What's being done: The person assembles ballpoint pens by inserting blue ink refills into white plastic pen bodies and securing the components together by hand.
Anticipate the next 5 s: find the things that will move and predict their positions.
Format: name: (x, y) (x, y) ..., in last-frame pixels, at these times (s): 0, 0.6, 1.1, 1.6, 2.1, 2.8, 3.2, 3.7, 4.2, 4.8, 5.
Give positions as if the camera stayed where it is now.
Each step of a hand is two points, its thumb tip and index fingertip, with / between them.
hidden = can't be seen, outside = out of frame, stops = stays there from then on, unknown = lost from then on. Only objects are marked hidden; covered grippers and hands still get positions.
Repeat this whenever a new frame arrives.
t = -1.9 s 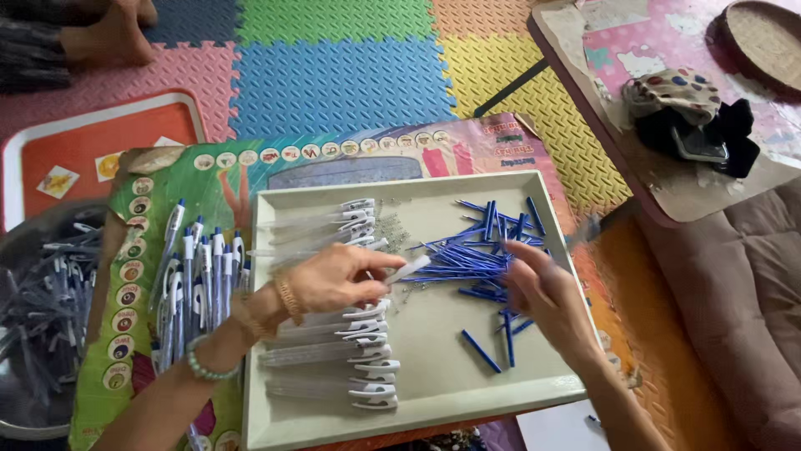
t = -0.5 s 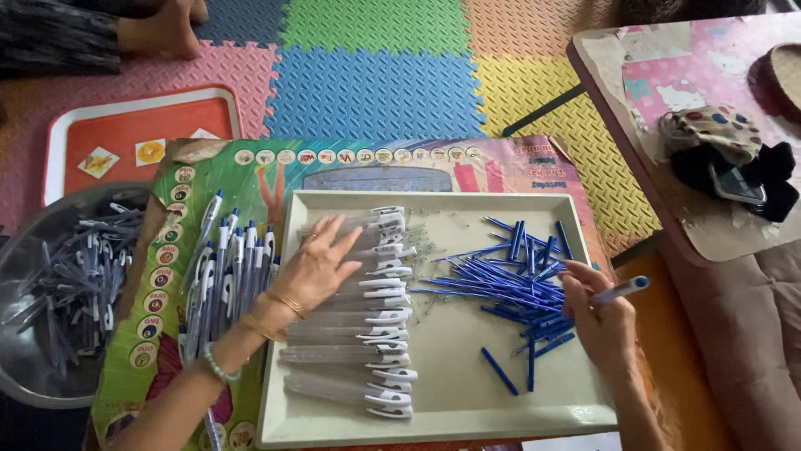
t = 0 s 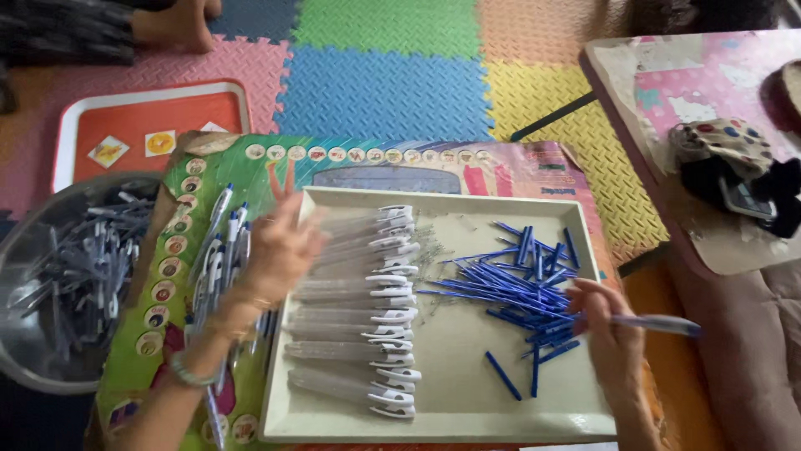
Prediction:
blue and white ballpoint pen: (645, 323) (640, 320) (635, 329) (551, 300) (525, 297) (493, 364) (527, 244) (620, 303) (665, 303) (663, 301) (680, 296)
clear pen with white clip: (212, 232) (218, 236) (253, 212) (409, 294) (415, 302) (420, 294) (444, 317) (421, 293) (346, 214) (379, 217) (360, 204)
thin blue ink refill: hidden hidden hidden hidden hidden hidden hidden (516, 370) (532, 350) (529, 340) (532, 333)
left hand: (330, 230)/(327, 211) (228, 254)/(218, 257) (263, 252)/(268, 211) (411, 295)/(421, 278) (423, 301)/(437, 275) (427, 296)/(432, 266) (448, 324)/(467, 295) (412, 297)/(425, 295) (372, 223)/(374, 221) (399, 226)/(404, 228) (362, 205)/(375, 201)
right hand: (592, 296)/(574, 285) (589, 293)/(556, 296) (550, 300)/(533, 305) (461, 288)/(463, 276) (440, 288)/(442, 277) (431, 309)/(430, 306) (492, 275)/(483, 284) (595, 328)/(593, 353) (632, 317)/(622, 336) (625, 314)/(617, 336) (638, 308)/(625, 326)

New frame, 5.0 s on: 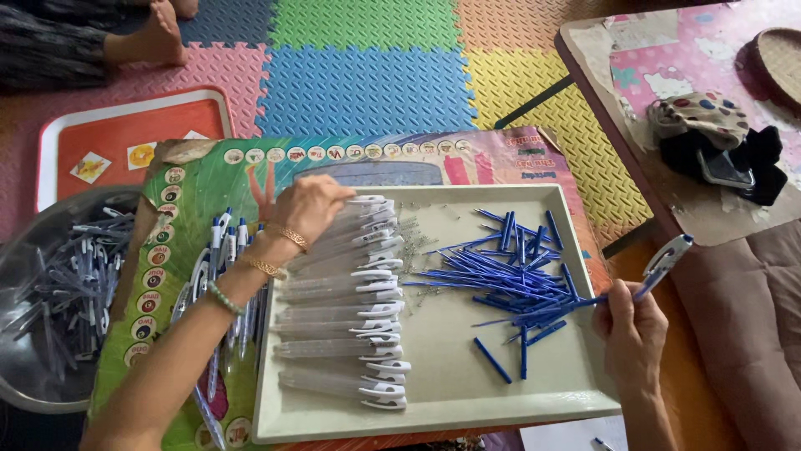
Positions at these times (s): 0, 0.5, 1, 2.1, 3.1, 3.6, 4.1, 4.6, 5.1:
blue and white ballpoint pen: (660, 269) (634, 262) (606, 305) (585, 295) (494, 275) (500, 287) (486, 292) (547, 243) (593, 203)
clear pen with white clip: hidden hidden hidden (175, 321) (393, 291) (398, 291) (398, 293) (399, 289) (397, 303)
thin blue ink refill: (519, 317) (518, 302) (495, 259) hidden hidden hidden hidden hidden hidden
left hand: (344, 203)/(357, 198) (482, 319)/(471, 314) (487, 289)/(489, 271) (192, 313)/(191, 291) (403, 300)/(407, 269) (408, 299)/(409, 271) (411, 295)/(407, 270) (405, 298)/(413, 277) (392, 315)/(408, 290)
right hand: (620, 285)/(608, 303) (580, 279)/(572, 292) (593, 330)/(582, 318) (557, 313)/(542, 323) (419, 278)/(426, 270) (423, 281)/(430, 275) (411, 282)/(420, 278) (473, 246)/(457, 255) (569, 215)/(545, 243)

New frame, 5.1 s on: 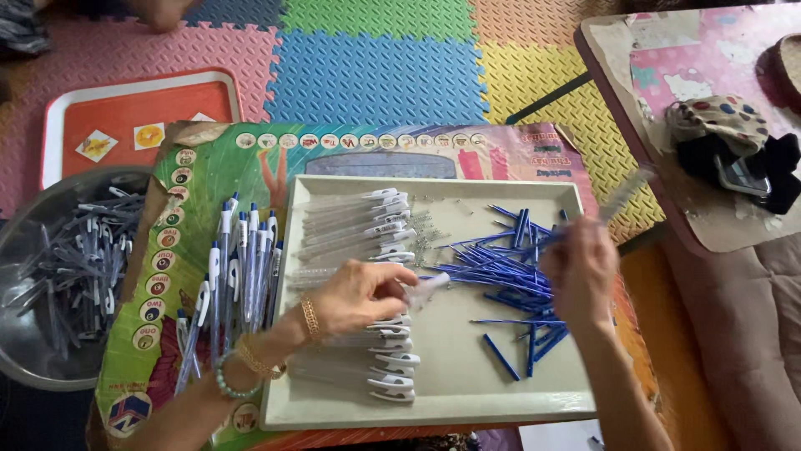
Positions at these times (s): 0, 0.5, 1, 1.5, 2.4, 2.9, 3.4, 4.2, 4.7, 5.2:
blue and white ballpoint pen: (613, 204) (643, 277) (646, 273) (639, 261) (497, 317) (586, 285) (591, 283) (602, 296) (529, 298) (523, 305)
clear pen with white clip: (407, 296) (382, 232) (362, 263) (353, 257) (353, 257) (353, 257) (353, 257) hidden hidden hidden
clear pen with white clip: (193, 336) (193, 336) (193, 336) (193, 336) (193, 336) (190, 335) (187, 333) (317, 285) (410, 308) (414, 305)
thin blue ink refill: hidden (522, 340) (510, 327) (494, 300) (472, 302) hidden hidden hidden hidden hidden
left hand: (403, 307)/(419, 283) (420, 249)/(418, 264) (355, 264)/(374, 254) (366, 272)/(372, 246) (444, 305)/(437, 303) (262, 236)/(264, 216) (227, 306)/(210, 286) (335, 291)/(345, 256) (425, 311)/(433, 280) (433, 311)/(434, 276)
right hand: (588, 216)/(562, 243) (608, 294)/(596, 309) (606, 286)/(596, 303) (599, 272)/(583, 278) (523, 313)/(505, 302) (565, 276)/(557, 275) (562, 279)/(544, 284) (514, 275)/(504, 277) (450, 290)/(460, 285) (443, 296)/(454, 291)

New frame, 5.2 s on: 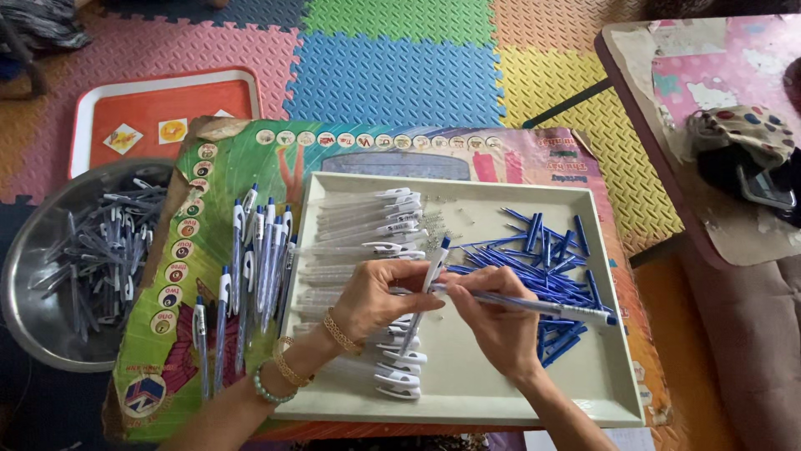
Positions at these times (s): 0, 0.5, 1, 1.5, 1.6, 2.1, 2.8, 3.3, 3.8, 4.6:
blue and white ballpoint pen: (532, 304) (540, 303) (536, 305) (537, 301) (540, 299) (547, 308) (506, 364) (557, 260) (676, 290) (677, 304)
clear pen with white clip: (423, 298) (428, 292) (430, 289) (429, 288) (430, 288) (435, 285) (431, 287) (445, 294) (416, 289) (369, 254)
left hand: (442, 307)/(444, 273) (448, 301)/(448, 270) (448, 293)/(446, 262) (447, 289)/(448, 266) (447, 288)/(449, 270) (454, 293)/(452, 262) (451, 285)/(445, 266) (459, 304)/(471, 285) (426, 302)/(441, 282) (375, 256)/(379, 250)
right hand: (453, 292)/(463, 288) (463, 284)/(477, 290) (451, 278)/(460, 280) (455, 275)/(464, 277) (461, 276)/(470, 277) (458, 277)/(469, 283) (445, 290)/(449, 293) (490, 273)/(476, 272) (627, 298)/(622, 321) (624, 304)/(609, 317)

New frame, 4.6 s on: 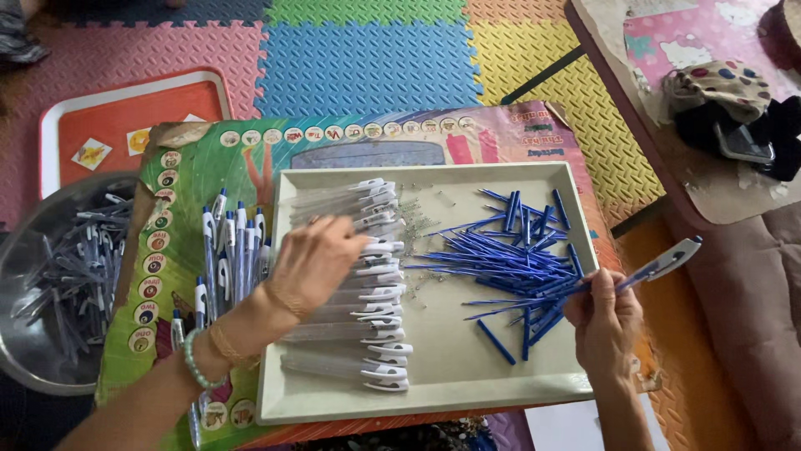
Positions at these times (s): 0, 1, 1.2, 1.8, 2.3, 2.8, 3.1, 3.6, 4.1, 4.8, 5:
blue and white ballpoint pen: (653, 267) (676, 305) (659, 321) (661, 316) (638, 318) (490, 297) (519, 288) (499, 302) (500, 301) (521, 254) (484, 230)
clear pen with white clip: (183, 363) (183, 363) (183, 363) (183, 363) (171, 298) (380, 317) (377, 321) (381, 318) (388, 315) (400, 322) (407, 326)
thin blue ink refill: (511, 309) (503, 302) (469, 258) hidden hidden hidden hidden hidden hidden hidden hidden
blue pen plunger tube: (569, 292) (597, 333) (557, 335) (557, 335) hidden hidden hidden hidden hidden hidden hidden
left hand: (350, 249)/(353, 242) (471, 316)/(446, 314) (435, 281)/(434, 266) (183, 334)/(161, 315) (194, 306)/(193, 274) (382, 290)/(401, 268) (391, 311)/(407, 279) (399, 316)/(412, 286) (405, 317)/(411, 277) (418, 329)/(433, 291) (424, 334)/(444, 294)
right hand: (602, 273)/(589, 287) (629, 311)/(616, 330) (622, 322)/(615, 305) (623, 305)/(593, 304) (557, 299)/(548, 321) (415, 308)/(417, 297) (436, 290)/(440, 286) (419, 303)/(422, 296) (420, 301)/(428, 295) (456, 267)/(435, 256) (456, 269)/(444, 277)

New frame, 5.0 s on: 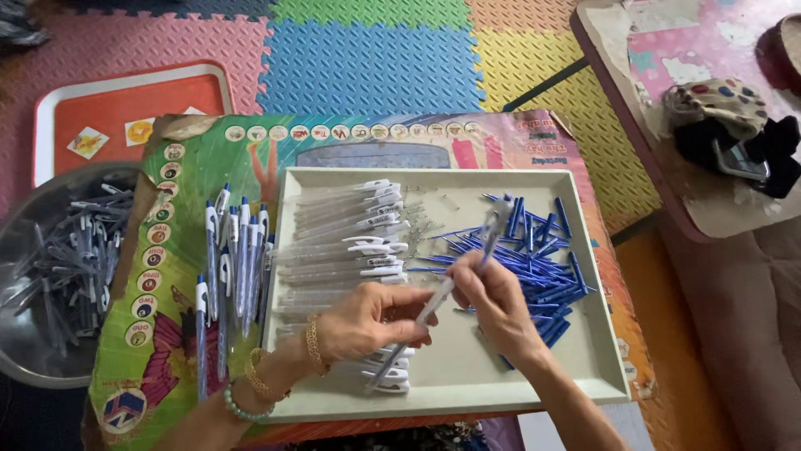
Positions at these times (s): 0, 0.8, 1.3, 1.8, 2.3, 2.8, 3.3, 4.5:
blue and white ballpoint pen: (492, 234) (481, 288) (496, 250) (486, 269) (488, 296) (510, 265) (599, 270) (509, 258)
clear pen with white clip: (416, 326) (426, 308) (435, 286) (428, 295) (430, 306) (439, 295) (380, 268) (364, 255)
left hand: (429, 335)/(449, 296) (425, 314)/(446, 299) (402, 288)/(447, 274) (394, 302)/(438, 287) (420, 315)/(443, 295) (429, 293)/(451, 283) (377, 267)/(396, 263) (366, 252)/(378, 258)
right hand: (462, 272)/(449, 279) (474, 287)/(475, 297) (490, 265)/(495, 304) (476, 286)/(477, 313) (481, 300)/(474, 320) (507, 288)/(496, 311) (581, 297)/(577, 338) (536, 259)/(525, 249)

